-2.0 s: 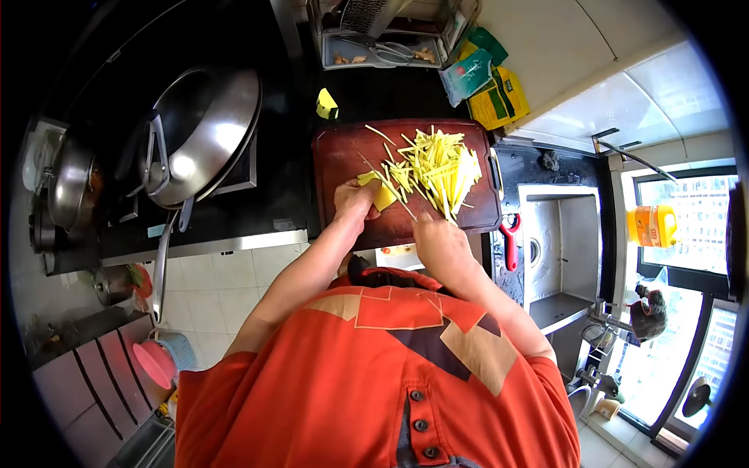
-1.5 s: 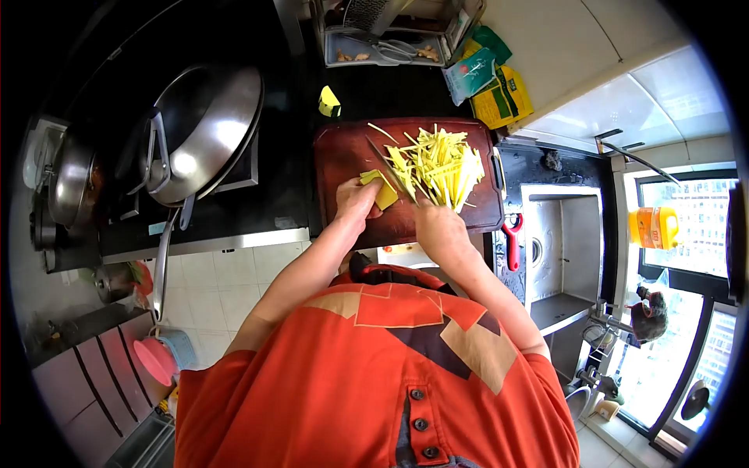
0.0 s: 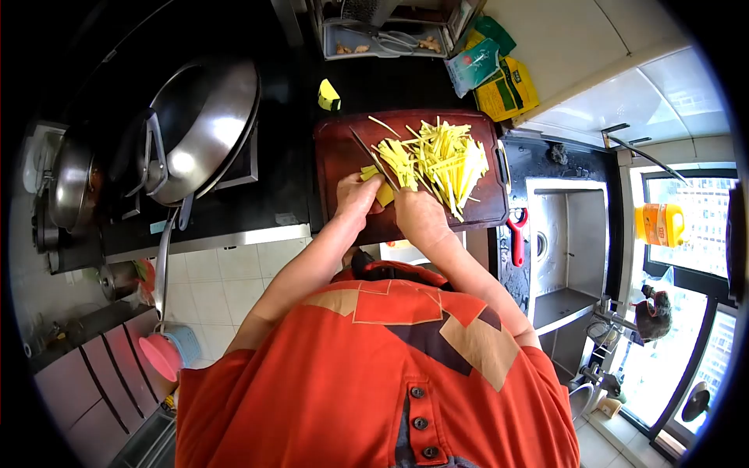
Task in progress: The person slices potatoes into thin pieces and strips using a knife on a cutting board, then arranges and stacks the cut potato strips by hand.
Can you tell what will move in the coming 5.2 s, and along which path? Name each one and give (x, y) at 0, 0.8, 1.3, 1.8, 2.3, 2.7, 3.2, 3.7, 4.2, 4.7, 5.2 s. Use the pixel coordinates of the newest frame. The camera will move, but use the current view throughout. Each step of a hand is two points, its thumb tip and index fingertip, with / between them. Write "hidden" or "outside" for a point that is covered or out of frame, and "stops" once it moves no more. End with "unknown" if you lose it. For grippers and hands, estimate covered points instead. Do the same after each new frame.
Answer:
steel cleaver knife: (376, 161) (383, 165) (390, 180) (376, 169) (384, 176) (392, 184) (387, 175) (380, 168) (380, 171) (398, 172) (394, 183)
right hand: (402, 195)/(409, 203) (402, 198)/(413, 205) (422, 219)/(430, 224) (403, 207)/(410, 212) (412, 214)/(420, 219) (423, 222)/(432, 229) (417, 211)/(427, 219) (405, 202)/(412, 210) (404, 209)/(414, 218) (418, 203)/(428, 212) (421, 220)/(432, 228)

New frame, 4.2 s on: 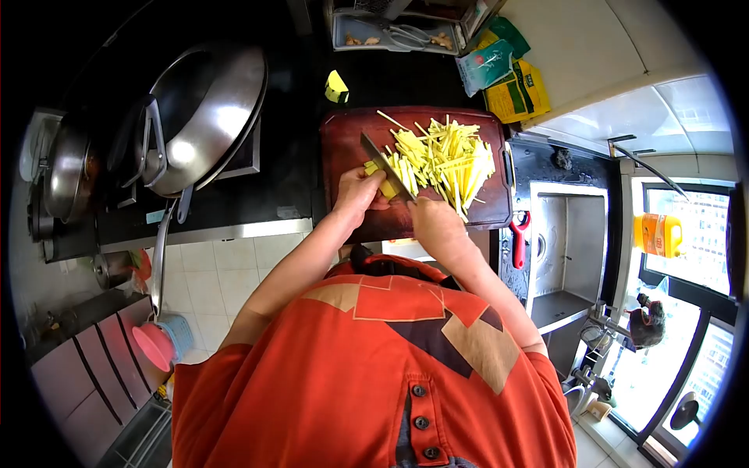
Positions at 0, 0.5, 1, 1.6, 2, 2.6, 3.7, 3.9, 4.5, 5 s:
steel cleaver knife: (389, 168) (407, 170) (404, 182) (406, 180) (403, 176) (401, 178) (393, 173) (381, 160) (395, 172) (381, 158)
right hand: (411, 208)/(421, 217) (425, 203)/(435, 212) (429, 221)/(439, 229) (433, 216)/(442, 225) (429, 211)/(442, 222) (429, 214)/(439, 221) (420, 206)/(431, 216) (405, 195)/(415, 206) (421, 203)/(433, 212) (402, 191)/(412, 203)

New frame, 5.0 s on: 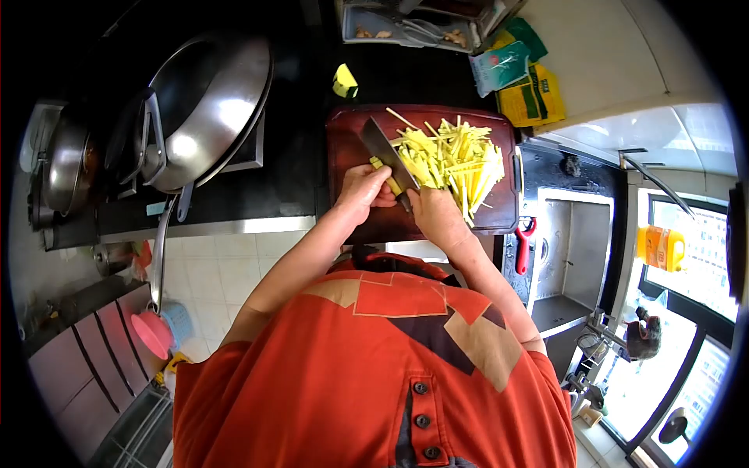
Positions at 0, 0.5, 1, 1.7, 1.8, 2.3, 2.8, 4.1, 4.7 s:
steel cleaver knife: (389, 159) (412, 182) (404, 176) (417, 172) (421, 175) (432, 178) (429, 182) (408, 179) (418, 179)
right hand: (409, 194)/(419, 206) (439, 216)/(447, 218) (427, 205)/(440, 215) (439, 204)/(447, 215) (443, 207)/(452, 217) (452, 204)/(460, 213) (451, 220)/(455, 230) (439, 222)/(440, 224) (443, 210)/(450, 217)

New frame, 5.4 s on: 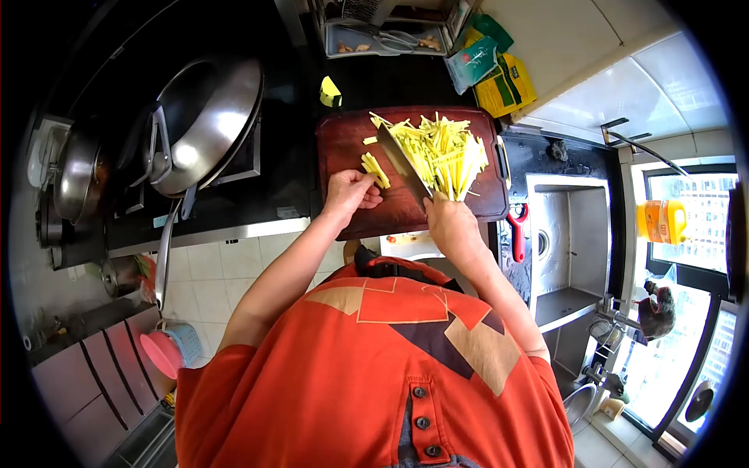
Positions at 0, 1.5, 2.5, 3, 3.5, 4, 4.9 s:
steel cleaver knife: (405, 166) (388, 164) (400, 172) (393, 172) (386, 174) (386, 166) (386, 175)
right hand: (428, 201)/(437, 209) (413, 197)/(422, 204) (421, 204)/(431, 210) (418, 207)/(428, 212) (412, 207)/(422, 214) (411, 197)/(421, 204) (411, 208)/(422, 210)

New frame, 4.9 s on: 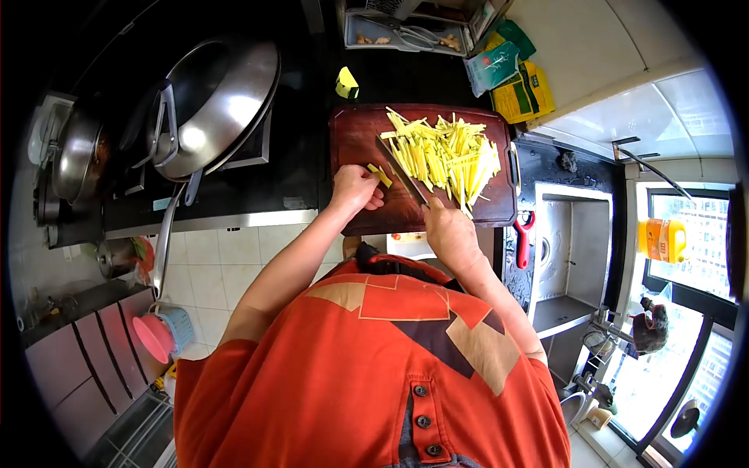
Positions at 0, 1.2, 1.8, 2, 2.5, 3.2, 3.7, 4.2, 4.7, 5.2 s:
steel cleaver knife: (401, 173) (389, 164) (400, 161) (402, 173) (397, 179) (391, 170) (394, 168) (463, 154) (488, 174) (474, 197)
pile of potato strips: (449, 154) (449, 154) (449, 154) (449, 154) (449, 154) (449, 154) (454, 158) (454, 158) (447, 156) (470, 155)
left hand: (380, 173)/(379, 185) (381, 176)/(381, 185) (381, 179)/(380, 186) (380, 178)/(380, 185) (382, 183)/(380, 187) (381, 183)/(381, 189) (334, 146)/(338, 155) (379, 132)/(373, 123) (432, 145)/(438, 118) (477, 195)/(485, 137)
right hand: (425, 209)/(435, 212) (411, 192)/(420, 199) (418, 195)/(426, 203) (424, 206)/(433, 214) (420, 210)/(430, 217) (411, 198)/(420, 207) (413, 196)/(420, 202) (476, 196)/(476, 203) (490, 213)/(488, 219) (490, 226)/(491, 215)

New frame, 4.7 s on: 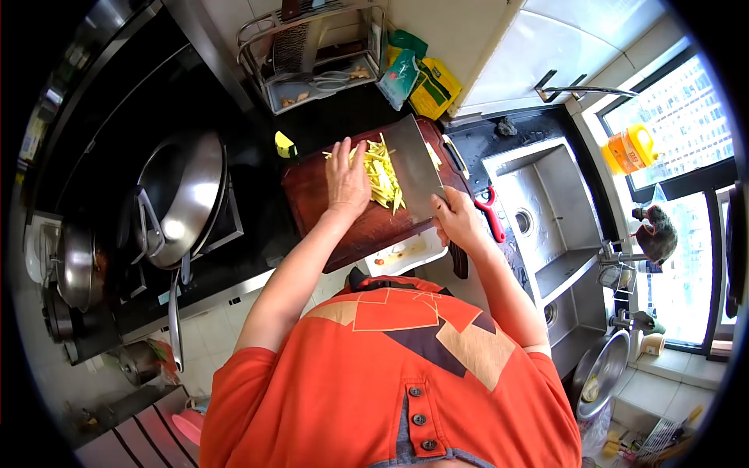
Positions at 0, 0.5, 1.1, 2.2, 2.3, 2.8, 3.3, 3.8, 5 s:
steel cleaver knife: (414, 170) (413, 194) (421, 203) (427, 186) (425, 186) (448, 166) (353, 214) (335, 202) (328, 210)
pile of potato strips: (382, 171) (391, 161) (397, 164) (381, 170) stops
peeled potato chunk: (286, 145) (286, 145) (286, 145) (275, 142) (285, 144) (374, 168) (313, 211) (325, 214) (326, 215)
left hand: (366, 168)/(361, 143) (413, 191)/(400, 140) (388, 150)/(382, 130) (277, 144)/(263, 135) (288, 145)/(278, 137) (374, 166)/(374, 155) (322, 212)/(306, 196) (321, 215)/(316, 222) (319, 213)/(314, 224)
right hand: (431, 201)/(433, 208) (439, 213)/(434, 202) (470, 221)/(468, 213) (445, 213)/(447, 222) (444, 211)/(445, 222) (472, 203)/(470, 211) (383, 233)/(389, 234) (369, 227)/(378, 231) (359, 239)/(370, 239)

